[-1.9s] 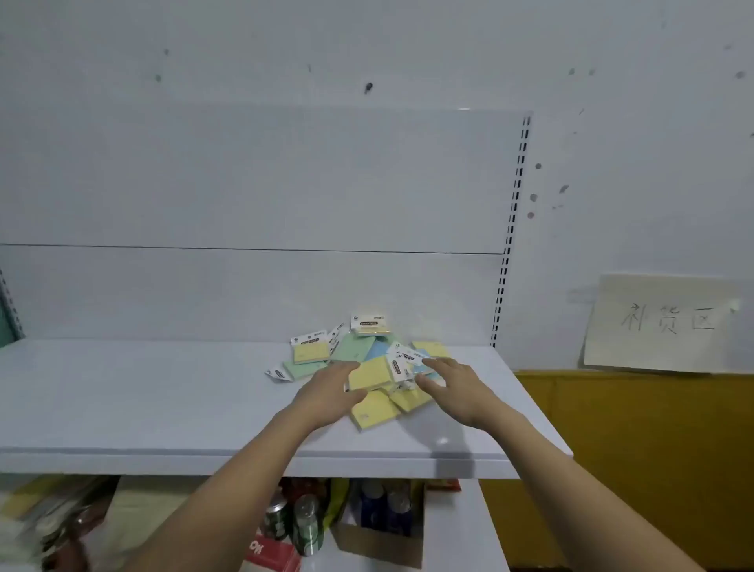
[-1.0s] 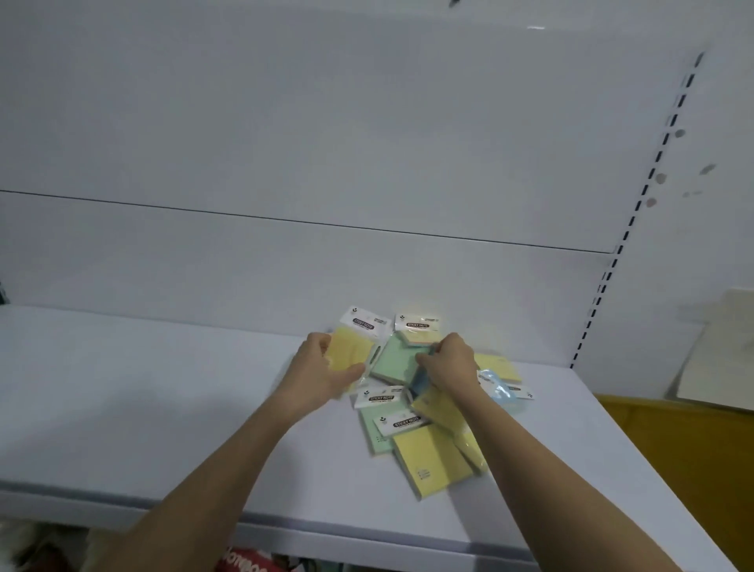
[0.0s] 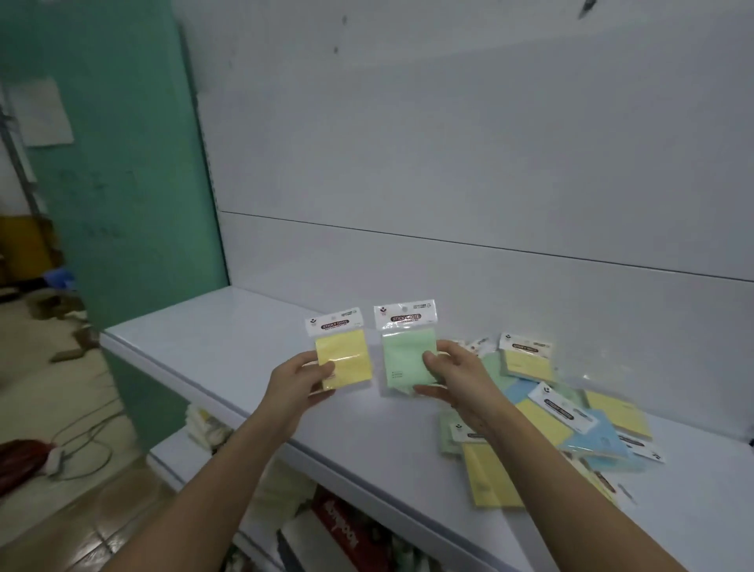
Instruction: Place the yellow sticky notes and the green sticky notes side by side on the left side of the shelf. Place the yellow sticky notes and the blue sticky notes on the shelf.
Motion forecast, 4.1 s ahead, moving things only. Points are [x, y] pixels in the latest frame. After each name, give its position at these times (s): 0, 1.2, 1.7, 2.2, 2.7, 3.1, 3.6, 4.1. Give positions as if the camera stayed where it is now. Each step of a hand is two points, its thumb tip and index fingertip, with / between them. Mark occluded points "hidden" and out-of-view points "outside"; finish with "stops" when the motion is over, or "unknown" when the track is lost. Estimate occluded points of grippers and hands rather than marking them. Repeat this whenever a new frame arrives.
yellow sticky note pack: [342, 350] [195, 286] [238, 282] stops
green sticky note pack: [409, 349] [249, 285] [265, 286] stops
left hand: [331, 369]/[332, 360] [180, 295]/[180, 280] [220, 287]/[225, 276] [228, 284]/[230, 273] [227, 279]/[227, 273] [227, 267]/[239, 267] [236, 305]/[261, 301] [328, 404]/[361, 389]
right hand: [426, 356]/[419, 350] [250, 293]/[252, 285] [264, 293]/[268, 287] [268, 295]/[273, 291] [269, 290]/[276, 290] [254, 274]/[266, 278] [255, 316]/[286, 316] [378, 449]/[425, 445]

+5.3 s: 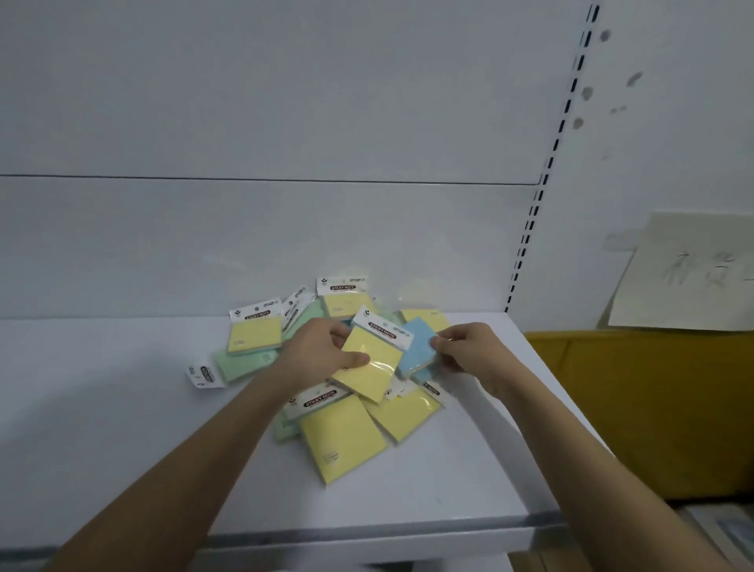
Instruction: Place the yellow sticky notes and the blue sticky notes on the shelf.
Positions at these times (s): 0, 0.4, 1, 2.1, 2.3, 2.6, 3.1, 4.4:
yellow sticky note pack: [372, 357] [344, 314] [142, 376] outside outside outside outside outside
blue sticky note pack: [415, 344] [441, 289] [259, 347] outside outside outside outside outside
left hand: [369, 360]/[358, 348] [338, 319]/[330, 310] [114, 403]/[111, 382] outside outside outside outside outside
right hand: [436, 342]/[435, 348] [446, 332]/[447, 305] [289, 347]/[278, 345] outside outside outside/[6, 306] [1, 312]/[19, 305] outside

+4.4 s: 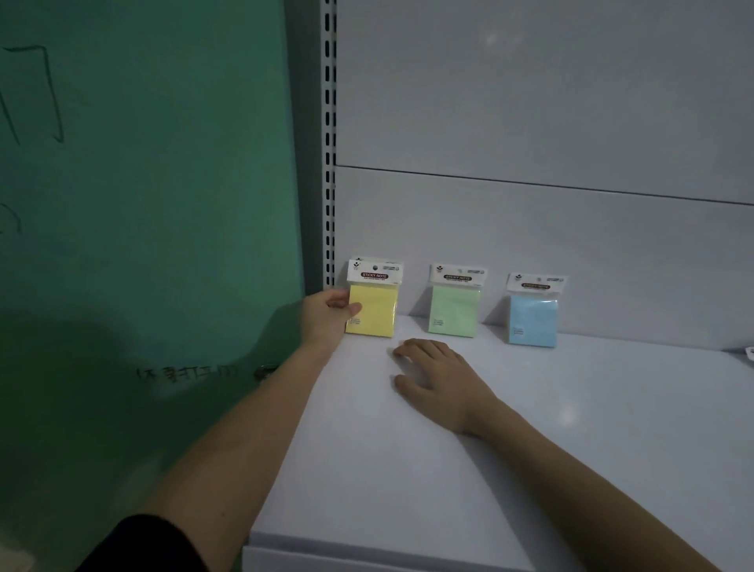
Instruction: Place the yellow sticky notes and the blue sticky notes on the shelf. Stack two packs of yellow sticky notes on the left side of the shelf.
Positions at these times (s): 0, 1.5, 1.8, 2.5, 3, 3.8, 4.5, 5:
yellow sticky note pack: outside outside outside outside outside outside outside [631, 482]
yellow sticky note pack: outside outside outside outside outside outside outside [615, 400]
left hand: [358, 309]/[351, 295] outside outside outside outside outside outside [614, 514]/[585, 485]
right hand: [397, 375]/[394, 347] outside outside outside outside outside outside [678, 429]/[663, 412]

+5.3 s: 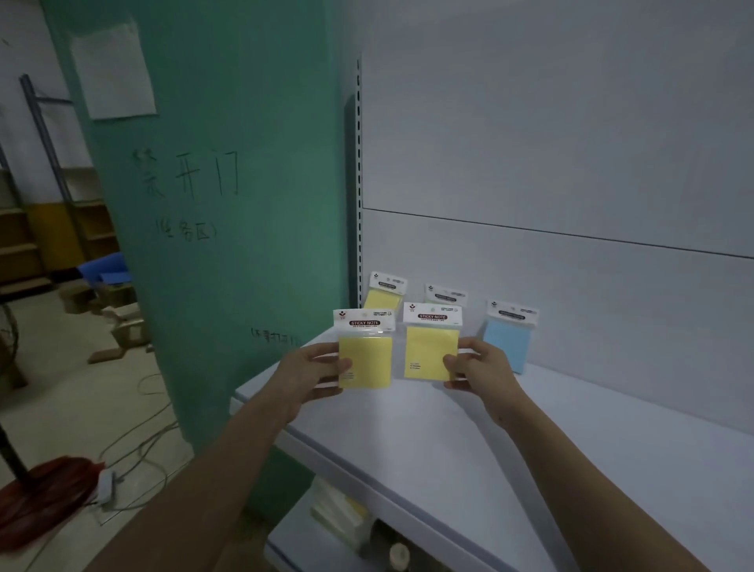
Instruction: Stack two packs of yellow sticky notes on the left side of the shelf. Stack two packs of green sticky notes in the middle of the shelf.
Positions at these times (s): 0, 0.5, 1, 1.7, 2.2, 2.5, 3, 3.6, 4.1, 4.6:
yellow sticky note pack: [364, 351] [357, 316] [371, 308] [377, 281] hidden hidden hidden hidden hidden hidden
yellow sticky note pack: [431, 343] [430, 311] [423, 304] [374, 314] stops
left hand: [352, 365]/[349, 349] [342, 328]/[343, 314] [357, 319]/[359, 308] [339, 345]/[347, 329] [341, 356]/[353, 337] [341, 357]/[353, 342] [355, 350]/[362, 341] outside/[607, 513] outside outside
right hand: [447, 361]/[446, 351] [435, 325]/[438, 318] [427, 319]/[430, 309] [378, 323]/[382, 320] [376, 320]/[388, 314] [374, 319]/[387, 315] [386, 340]/[397, 344] outside outside outside

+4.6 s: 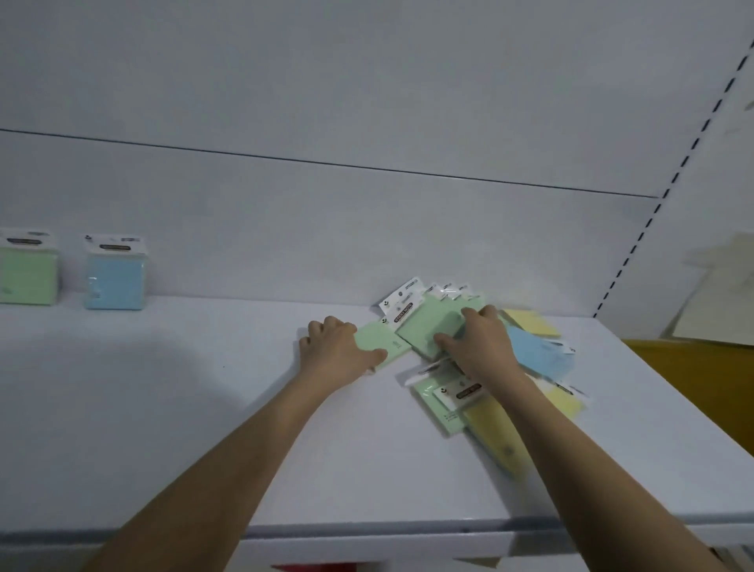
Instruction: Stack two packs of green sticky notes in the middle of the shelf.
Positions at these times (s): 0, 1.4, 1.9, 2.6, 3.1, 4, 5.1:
green sticky note pack: [377, 342] [342, 294] [289, 359] outside outside outside outside
green sticky note pack: [429, 326] [423, 292] [370, 312] [148, 343] [45, 302] outside outside
left hand: [384, 351]/[354, 332] [347, 296]/[337, 278] [296, 370]/[287, 344] outside outside outside outside
right hand: [437, 334]/[458, 327] [437, 309]/[434, 305] [399, 316]/[385, 324] [192, 356]/[198, 351] [94, 319]/[110, 312] [4, 291]/[14, 286] outside/[16, 324]

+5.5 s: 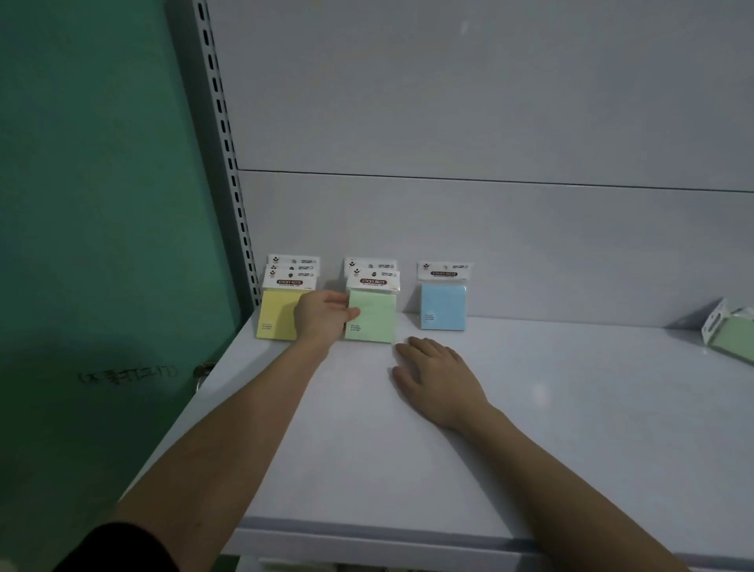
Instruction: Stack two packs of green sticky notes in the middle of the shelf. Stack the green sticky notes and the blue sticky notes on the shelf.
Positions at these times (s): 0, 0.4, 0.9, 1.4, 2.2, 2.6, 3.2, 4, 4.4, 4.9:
green sticky note pack: [733, 333] [733, 333] [733, 333] [733, 333] [733, 333] [733, 333] [731, 337] outside [721, 422] [537, 430]
blue sticky note pack: outside outside outside outside outside outside outside outside [753, 375] [606, 377]
left hand: [358, 318]/[351, 304] [354, 310]/[345, 301] [362, 318]/[352, 296] [418, 372]/[405, 347] outside outside [748, 348]/[694, 339] outside [719, 437]/[690, 422] [528, 446]/[504, 435]
right hand: [397, 367]/[399, 349] [397, 366]/[397, 343] [400, 356]/[404, 348] [479, 362]/[479, 353] outside outside outside outside outside [647, 397]/[635, 376]

